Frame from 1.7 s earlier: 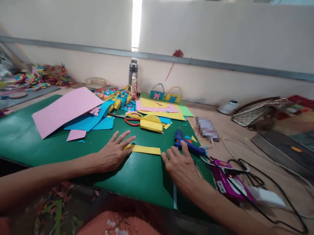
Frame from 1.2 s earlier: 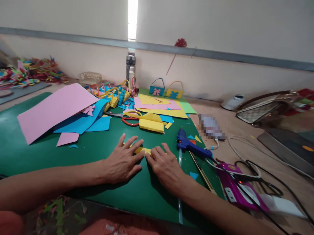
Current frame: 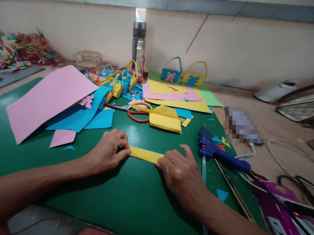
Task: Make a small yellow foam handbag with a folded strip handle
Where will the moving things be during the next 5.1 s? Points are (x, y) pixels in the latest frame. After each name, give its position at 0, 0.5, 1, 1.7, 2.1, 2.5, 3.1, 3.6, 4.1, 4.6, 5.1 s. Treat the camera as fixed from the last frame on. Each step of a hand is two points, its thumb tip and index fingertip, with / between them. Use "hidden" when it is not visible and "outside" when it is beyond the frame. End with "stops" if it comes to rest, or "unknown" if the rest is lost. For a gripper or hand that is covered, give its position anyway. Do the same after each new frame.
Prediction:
yellow foam strip: (146, 155) (143, 154) (144, 155) (156, 157) (159, 158) (161, 158) (161, 158) (159, 158) (161, 159) (155, 159) (154, 161)
left hand: (129, 147)/(126, 154) (126, 145)/(122, 151) (125, 146)/(122, 152) (124, 147)/(123, 152) (125, 147)/(132, 143) (131, 154)/(150, 155) (112, 151)/(129, 152) (138, 165)/(142, 162) (146, 166)/(148, 164) (148, 161)/(145, 161) (145, 161)/(143, 163)
right hand: (160, 157)/(161, 167) (160, 157)/(161, 167) (160, 157)/(160, 167) (166, 167)/(159, 166) (166, 170)/(160, 169) (167, 172)/(161, 169) (167, 172)/(160, 168) (164, 168)/(157, 167) (181, 166)/(177, 168) (178, 170)/(174, 169) (181, 166)/(174, 172)

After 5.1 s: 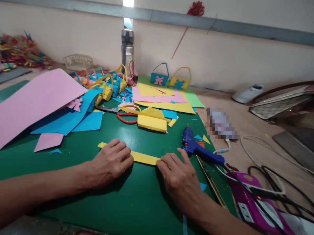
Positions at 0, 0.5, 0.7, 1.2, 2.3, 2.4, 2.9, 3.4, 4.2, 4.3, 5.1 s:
left hand: (131, 159)/(130, 161) (128, 150)/(124, 156) (127, 148)/(123, 154) (126, 148)/(121, 152) (128, 153)/(122, 162) (128, 153)/(122, 162) (127, 150)/(122, 159) (126, 149)/(121, 156) (127, 148)/(120, 153) (127, 148)/(120, 153) (125, 148)/(125, 150)
right hand: (163, 162)/(159, 168) (163, 158)/(161, 165) (163, 157)/(161, 163) (163, 155)/(164, 163) (161, 161)/(160, 166) (161, 162)/(159, 165) (161, 158)/(159, 165) (161, 155)/(160, 163) (161, 152)/(161, 160) (161, 152)/(161, 160) (158, 156)/(146, 147)

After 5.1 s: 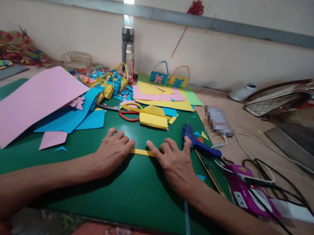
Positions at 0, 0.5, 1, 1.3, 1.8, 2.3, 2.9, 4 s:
yellow foam strip: (141, 152) (137, 154) (144, 153) (144, 153) (149, 156) (144, 154) (134, 152) (134, 152)
left hand: (129, 145)/(129, 147) (129, 151)/(133, 152) (128, 150)/(131, 152) (129, 149)/(134, 151) (140, 151)/(141, 151) (139, 152)/(136, 156) (120, 147)/(119, 151) (119, 149)/(116, 154)
right hand: (161, 152)/(149, 144) (150, 161)/(141, 148) (169, 163)/(163, 154) (173, 164)/(169, 163) (161, 149)/(156, 147) (149, 155)/(147, 154) (149, 153)/(150, 157) (152, 150)/(152, 157)

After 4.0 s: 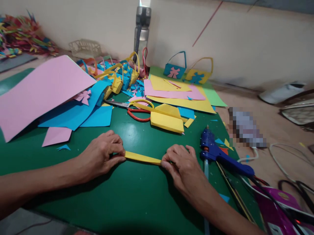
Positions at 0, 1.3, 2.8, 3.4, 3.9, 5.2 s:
yellow foam strip: (142, 159) (143, 158) (153, 161) (150, 158) (156, 160) (153, 158)
left hand: (125, 153)/(122, 159) (126, 148)/(120, 154) (135, 160)/(151, 158) (98, 157)/(112, 151) (147, 180)/(152, 158) (147, 174)/(144, 159)
right hand: (164, 158)/(163, 167) (164, 156)/(164, 163) (162, 157)/(162, 160) (162, 157)/(162, 159) (171, 158)/(163, 156) (179, 165)/(175, 165)

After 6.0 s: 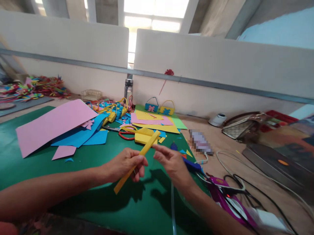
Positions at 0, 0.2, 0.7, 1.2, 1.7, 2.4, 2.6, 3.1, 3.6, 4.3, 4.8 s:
yellow foam strip: (138, 161) (141, 169) (138, 177) (136, 182) (137, 161) (135, 161) (136, 162) (137, 161) (136, 159) (125, 157) (134, 157)
left hand: (147, 154)/(145, 165) (152, 165)/(149, 177) (151, 165)/(145, 187) (151, 169)/(149, 178) (126, 155)/(121, 160) (127, 162)/(132, 162) (127, 162)/(132, 161) (132, 168)/(133, 160) (134, 173)/(133, 158) (104, 162)/(103, 153) (128, 164)/(129, 153)
right hand: (153, 150)/(151, 148) (143, 159)/(146, 172) (143, 156)/(137, 162) (152, 148)/(148, 157) (151, 161)/(146, 163) (143, 166)/(139, 163) (150, 168)/(147, 165) (160, 165)/(156, 164) (151, 165)/(145, 162) (152, 164)/(146, 162) (148, 162)/(147, 166)

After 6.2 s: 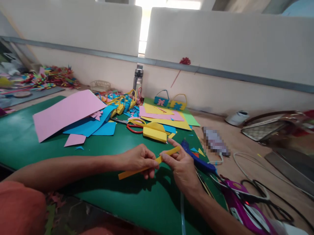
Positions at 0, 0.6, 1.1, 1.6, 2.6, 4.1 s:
yellow foam strip: (152, 163) (160, 146) (147, 146) (140, 162) (127, 166) (127, 166)
blue hot glue gun: (196, 160) (196, 160) (196, 160) (196, 160) (196, 160) (178, 155)
left hand: (163, 164)/(154, 171) (138, 148)/(133, 151) (132, 126)/(130, 125) (136, 130)/(134, 131) (137, 144)/(141, 136) (131, 148)/(142, 149)
right hand: (161, 151)/(168, 137) (177, 140)/(180, 134) (159, 157)/(160, 149) (147, 187)/(139, 187) (144, 193)/(135, 191) (180, 161)/(175, 148)

